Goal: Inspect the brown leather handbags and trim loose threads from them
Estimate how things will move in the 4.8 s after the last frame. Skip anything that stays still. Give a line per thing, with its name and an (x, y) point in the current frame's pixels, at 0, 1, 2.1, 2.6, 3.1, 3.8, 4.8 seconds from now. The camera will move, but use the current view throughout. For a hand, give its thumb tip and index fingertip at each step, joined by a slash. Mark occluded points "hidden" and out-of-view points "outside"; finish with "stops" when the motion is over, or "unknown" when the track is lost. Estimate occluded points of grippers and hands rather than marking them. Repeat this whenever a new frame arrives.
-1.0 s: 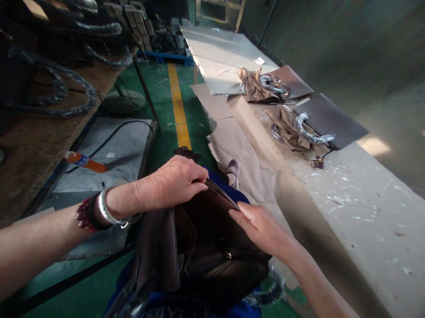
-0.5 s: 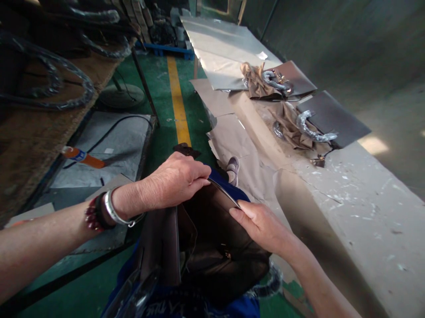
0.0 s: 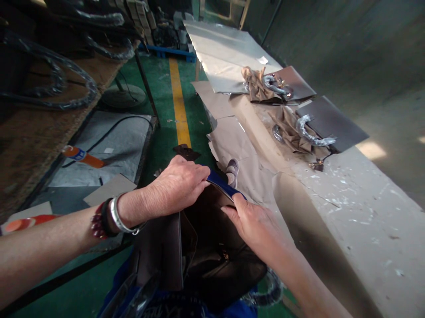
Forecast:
brown leather handbag: (201, 243) (199, 245) (200, 237) (199, 233) (205, 233) (202, 237) (254, 194)
left hand: (207, 181)/(200, 183) (204, 181)/(197, 183) (205, 178)/(196, 179) (208, 174)/(198, 177) (213, 174)/(203, 177) (206, 178)/(197, 181) (220, 226)/(242, 174)
right hand: (225, 209)/(233, 210) (217, 198)/(223, 201) unknown

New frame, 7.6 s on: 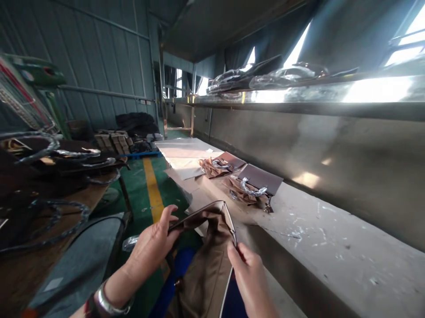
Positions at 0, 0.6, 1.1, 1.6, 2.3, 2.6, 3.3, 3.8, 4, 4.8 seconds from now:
brown leather handbag: (203, 261) (177, 275) outside (179, 314) outside outside outside outside outside (196, 317)
left hand: (178, 228)/(178, 213) (171, 231)/(169, 233) (200, 288)/(196, 293) (195, 282)/(202, 269) (190, 273)/(196, 274) (188, 272)/(195, 275) (188, 275)/(191, 282) (188, 280)/(190, 290) (188, 286)/(189, 294) (202, 274)/(203, 284)

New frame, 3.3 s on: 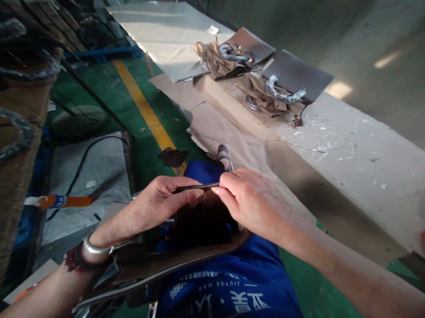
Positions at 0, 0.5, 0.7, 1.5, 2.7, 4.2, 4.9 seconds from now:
brown leather handbag: (189, 235) (191, 243) (193, 248) (218, 224) (209, 234) (215, 232) (209, 230)
left hand: (204, 194)/(207, 197) (205, 199)/(208, 203) (206, 205)/(207, 206) (221, 192)/(221, 196) (220, 210)/(214, 217) (238, 195)/(244, 197) (234, 191)/(245, 187)
right hand: (220, 188)/(227, 197) (220, 191)/(228, 199) (221, 192)/(232, 200) (242, 197)/(245, 201) (230, 187)/(238, 198) (240, 198)/(254, 196) (240, 194)/(243, 195)

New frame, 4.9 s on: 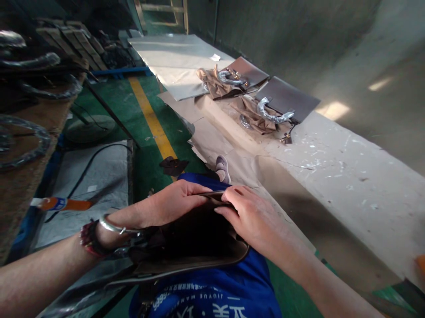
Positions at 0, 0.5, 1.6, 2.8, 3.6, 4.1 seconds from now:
left hand: (215, 202)/(227, 199) (218, 204)/(226, 201) (217, 208)/(225, 202) (212, 193)/(218, 196) (218, 194)/(223, 198) (216, 190)/(225, 193)
right hand: (223, 205)/(226, 207) (225, 196)/(231, 204) (222, 192)/(225, 187) (221, 244)/(236, 252) (231, 192)/(236, 193) (232, 192)/(234, 197)

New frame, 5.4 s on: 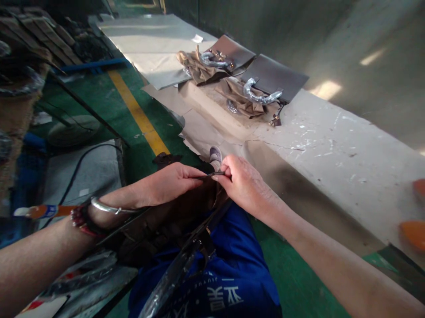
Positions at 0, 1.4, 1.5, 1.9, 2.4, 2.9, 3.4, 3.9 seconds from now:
brown leather handbag: (178, 221) (203, 226) (202, 225) (198, 220) (194, 217) (195, 219) (187, 219) (189, 216)
left hand: (210, 187)/(217, 186) (211, 179)/(212, 183) (210, 180)/(212, 183) (208, 177)/(210, 181) (203, 174)/(205, 178) (202, 177)/(207, 177) (199, 176)/(201, 178) (199, 174)/(202, 176)
right hand: (219, 175)/(220, 170) (226, 191)/(238, 192) (225, 184)/(235, 180) (222, 167)/(226, 168) (218, 163)/(218, 168) (220, 165)/(220, 170) (212, 162)/(215, 158) (214, 161)/(214, 169)

